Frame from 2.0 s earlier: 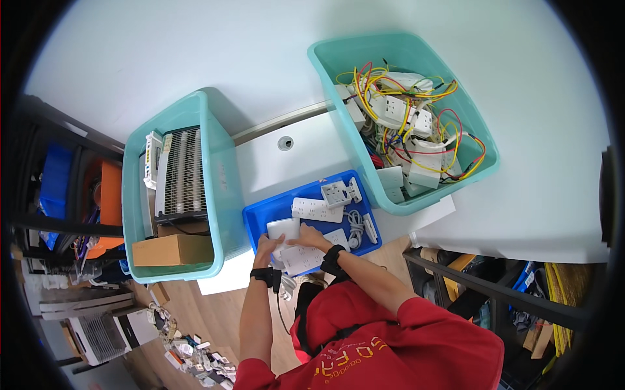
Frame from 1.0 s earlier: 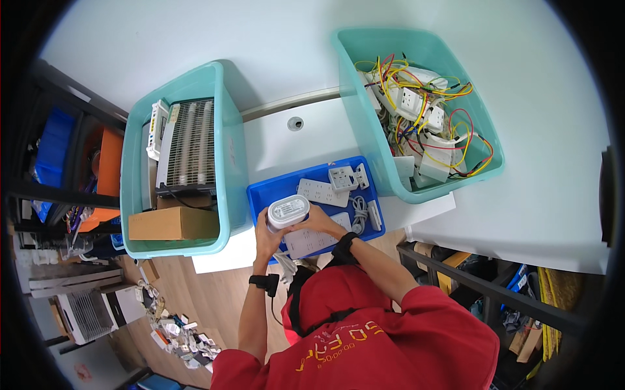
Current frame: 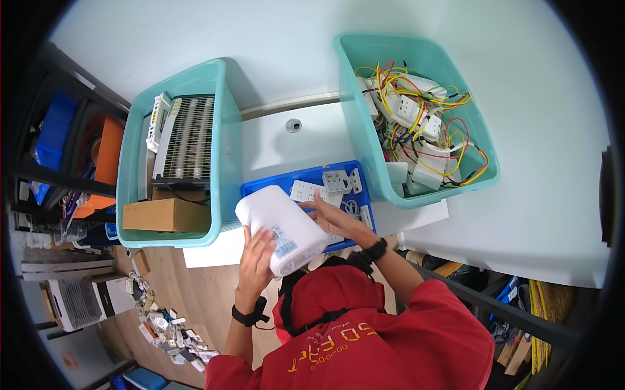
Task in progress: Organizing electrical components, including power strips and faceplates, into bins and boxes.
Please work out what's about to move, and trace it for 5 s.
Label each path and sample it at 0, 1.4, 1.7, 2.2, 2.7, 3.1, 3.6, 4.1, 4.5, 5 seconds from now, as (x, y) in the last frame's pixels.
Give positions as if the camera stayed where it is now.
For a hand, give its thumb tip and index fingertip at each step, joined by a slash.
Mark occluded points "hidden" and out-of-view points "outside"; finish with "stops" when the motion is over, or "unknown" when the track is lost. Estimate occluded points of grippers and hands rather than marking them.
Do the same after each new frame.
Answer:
white oval router: (281, 228) (147, 192) (156, 200) (201, 206) (207, 208) (196, 212) stops
large power strip with white cord: (334, 237) (334, 237) (334, 237) (334, 237) (334, 237) (334, 237) (334, 237) (334, 237) (302, 237) (305, 234)
left hand: (278, 255)/(273, 241) (140, 225)/(121, 201) (146, 201)/(134, 184) (210, 207)/(192, 190) (217, 212)/(197, 191) (198, 230)/(192, 208) (271, 266)/(264, 252) (277, 259)/(254, 260) (276, 256)/(276, 262) (282, 265)/(279, 256)
right hand: (307, 202)/(296, 207) (273, 228)/(275, 189) (273, 248)/(277, 218) (266, 251)/(270, 227) (276, 254)/(282, 232) (318, 248)/(328, 230) (368, 226)/(374, 209) (374, 238)/(378, 222) (368, 245)/(369, 232) (332, 252)/(326, 218)

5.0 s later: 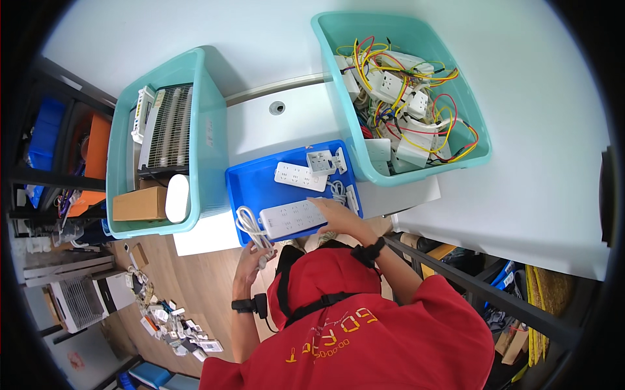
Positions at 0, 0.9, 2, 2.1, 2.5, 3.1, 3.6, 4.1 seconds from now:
large power strip with white cord: (293, 217) (271, 225) (244, 292) (246, 292) (266, 271) (359, 187) (413, 123) (371, 124)
left hand: (267, 249)/(266, 240) (231, 227)/(216, 206) (241, 245)/(256, 244) (244, 247)/(259, 247) (238, 243)/(260, 238) (276, 207)/(295, 208) (375, 152)/(368, 132) (395, 145)/(373, 116)
right hand: (318, 234)/(310, 200) (278, 250)/(278, 202) (285, 193)/(297, 155) (281, 204)/(272, 178) (317, 198)/(317, 192) (462, 181)/(454, 172) (465, 156)/(480, 144) (398, 185)/(397, 165)

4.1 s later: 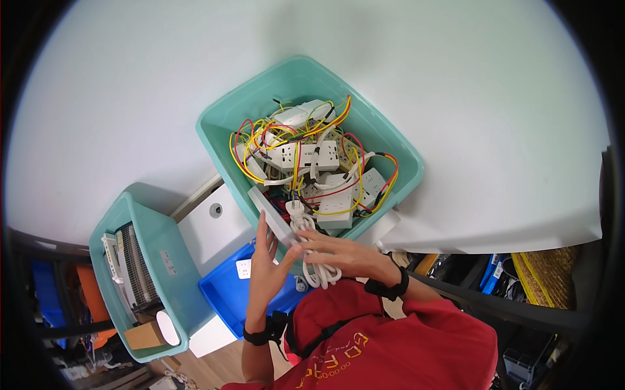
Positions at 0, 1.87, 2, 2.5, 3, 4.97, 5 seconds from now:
large power strip with white cord: (275, 220) (274, 197) stops
square socket box: (266, 249) (266, 249) (266, 249) (266, 249) (268, 248) (312, 240) (314, 239)
left hand: (294, 244)/(271, 215) (266, 277)/(260, 256) (250, 295)/(242, 280) (256, 313)/(250, 307) (265, 318)/(258, 311) (279, 292)/(267, 273) (280, 292)/(269, 274)
right hand: (321, 267)/(306, 258) (298, 256)/(293, 241) (292, 277)/(295, 268) (269, 303)/(283, 296) (280, 264)/(275, 255) (328, 245)/(324, 223) (328, 244)/(324, 222)

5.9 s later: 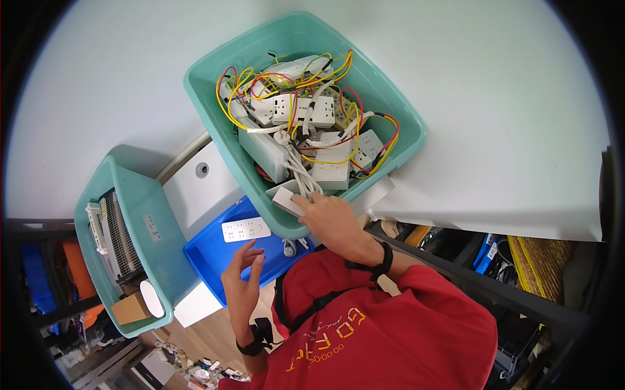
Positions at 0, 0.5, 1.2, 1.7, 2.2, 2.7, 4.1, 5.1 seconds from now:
white faceplate frame with square opening: (303, 243) (303, 243) (303, 243) (303, 243) (303, 243) (298, 240) (241, 275) (300, 211)
left hand: (259, 258)/(253, 242) (250, 259)/(244, 246) (238, 266)/(234, 253) (241, 270)/(234, 262) (289, 245)/(281, 227) (287, 233)/(290, 225) (225, 276)/(220, 271) (239, 267)/(220, 246)
right hand: (301, 220)/(301, 201) (302, 213)/(305, 200) (311, 200)/(319, 181) (292, 209)/(301, 196) (302, 252)/(316, 249) (316, 250)/(325, 245) (274, 278)/(259, 256) (329, 203)/(322, 192)

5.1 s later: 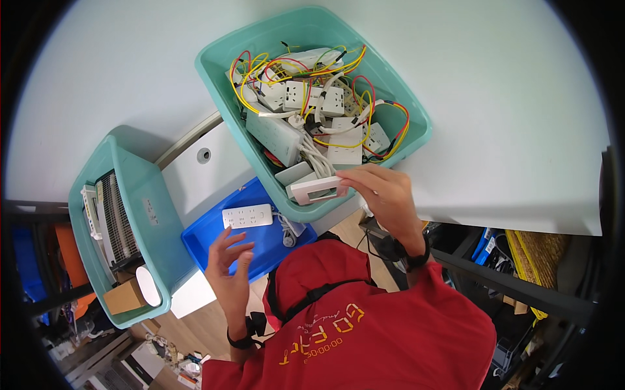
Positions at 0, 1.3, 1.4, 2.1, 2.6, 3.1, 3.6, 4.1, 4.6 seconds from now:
white five-hole socket faceplate: (296, 227) (298, 229) (298, 228) (257, 230) (241, 276) (266, 255) (427, 132) (423, 114) (406, 113)
left hand: (247, 250)/(228, 228) (295, 222)/(286, 228) (295, 221)/(287, 226) (250, 236)/(253, 238) (227, 282)/(234, 270) (230, 276)/(257, 267) (270, 264)/(276, 254) (284, 246)/(286, 237) (293, 241)/(293, 231)
right hand: (346, 185)/(340, 173) (332, 192)/(335, 183) (336, 196)/(337, 188) (309, 216)/(311, 206) (271, 294)/(233, 249) (290, 275)/(272, 217) (425, 147)/(454, 129) (426, 120)/(443, 103) (407, 132)/(411, 96)

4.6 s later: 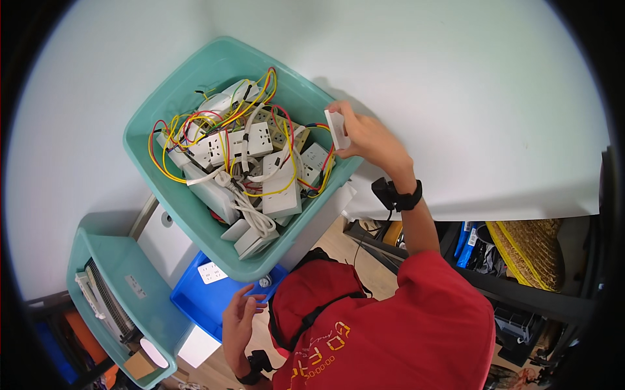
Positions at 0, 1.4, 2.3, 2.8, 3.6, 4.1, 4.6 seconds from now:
white five-hole socket faceplate: (336, 130) (311, 144) stops
small power strip with gray cord: (213, 272) (213, 272) (225, 261) (212, 284) (195, 339) (178, 144) (220, 51)
left hand: (252, 297)/(253, 284) (232, 296)/(228, 288) (229, 270)/(221, 250) (214, 292)/(204, 278) (211, 352)/(172, 336) (187, 306)/(153, 286) (214, 235)/(178, 210)
right hand: (340, 152)/(334, 112) (348, 139)/(332, 118) (292, 269)/(315, 282) (268, 289)/(271, 278) (237, 371)/(205, 336) (187, 161)/(199, 120) (210, 45)/(223, 31)

